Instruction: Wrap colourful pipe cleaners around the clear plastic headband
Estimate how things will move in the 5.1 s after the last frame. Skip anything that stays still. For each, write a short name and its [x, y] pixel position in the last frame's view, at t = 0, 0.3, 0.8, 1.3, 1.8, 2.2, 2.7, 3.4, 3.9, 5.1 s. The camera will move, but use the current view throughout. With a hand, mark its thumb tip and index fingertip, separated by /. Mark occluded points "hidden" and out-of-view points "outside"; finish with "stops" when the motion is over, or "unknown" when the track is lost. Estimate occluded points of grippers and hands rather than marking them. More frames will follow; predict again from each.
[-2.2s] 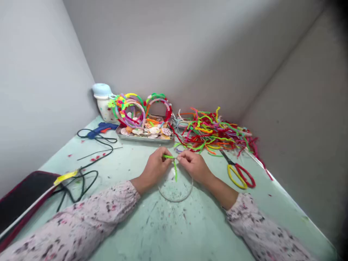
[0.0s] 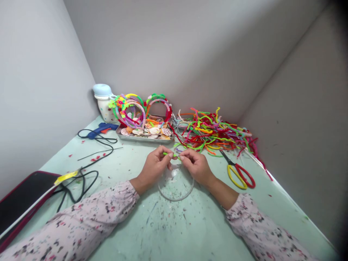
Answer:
lime green pipe cleaner: [173, 157] [173, 158] [175, 158] [175, 156] [175, 155] [175, 155] [175, 154] [176, 153] [178, 151] [179, 151]
left hand: [173, 154]/[173, 156] [173, 154]/[172, 156] [174, 152]/[176, 163] [174, 153]/[177, 163] [174, 152]/[177, 162] [174, 153]/[177, 163] [175, 153]/[176, 161] [174, 153]/[175, 162] [174, 153]/[176, 161] [175, 156]/[176, 158]
right hand: [182, 157]/[180, 159] [182, 157]/[180, 160] [182, 159]/[180, 161] [181, 158]/[180, 160] [182, 158]/[180, 161] [182, 158]/[180, 160] [181, 158]/[178, 161] [181, 157]/[174, 157] [193, 146]/[187, 146] [183, 156]/[177, 154]

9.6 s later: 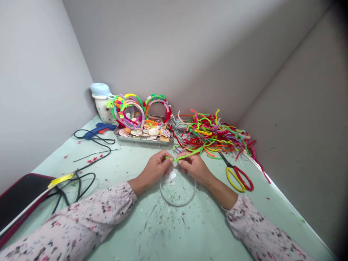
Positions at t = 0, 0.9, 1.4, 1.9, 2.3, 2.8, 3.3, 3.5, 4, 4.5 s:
clear plastic headband: [178, 205] [178, 205] [176, 206] [175, 206] [175, 210] [175, 212] stops
lime green pipe cleaner: [182, 157] [182, 162] [177, 166] [178, 164] [179, 168] [179, 169] [177, 170] [176, 170] stops

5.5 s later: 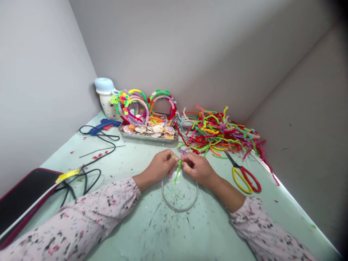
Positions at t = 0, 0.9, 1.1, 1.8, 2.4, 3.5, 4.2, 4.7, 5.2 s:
clear plastic headband: [179, 210] [180, 211] [179, 210] [179, 202] [178, 206] [178, 207] [178, 207] [178, 201] [178, 204]

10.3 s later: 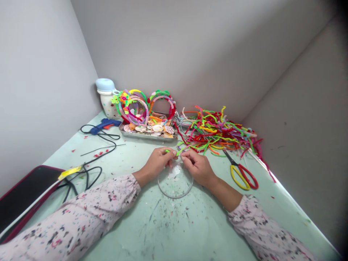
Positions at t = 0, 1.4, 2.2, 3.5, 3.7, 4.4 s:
clear plastic headband: [175, 197] [176, 197] [178, 200] [180, 204] stops
left hand: [177, 152]/[178, 159] [178, 158]/[178, 156] [178, 159]/[178, 159] [178, 163]/[177, 162] stops
right hand: [184, 158]/[181, 158] [183, 158]/[181, 160] [183, 159]/[185, 166] [185, 163]/[182, 164] stops

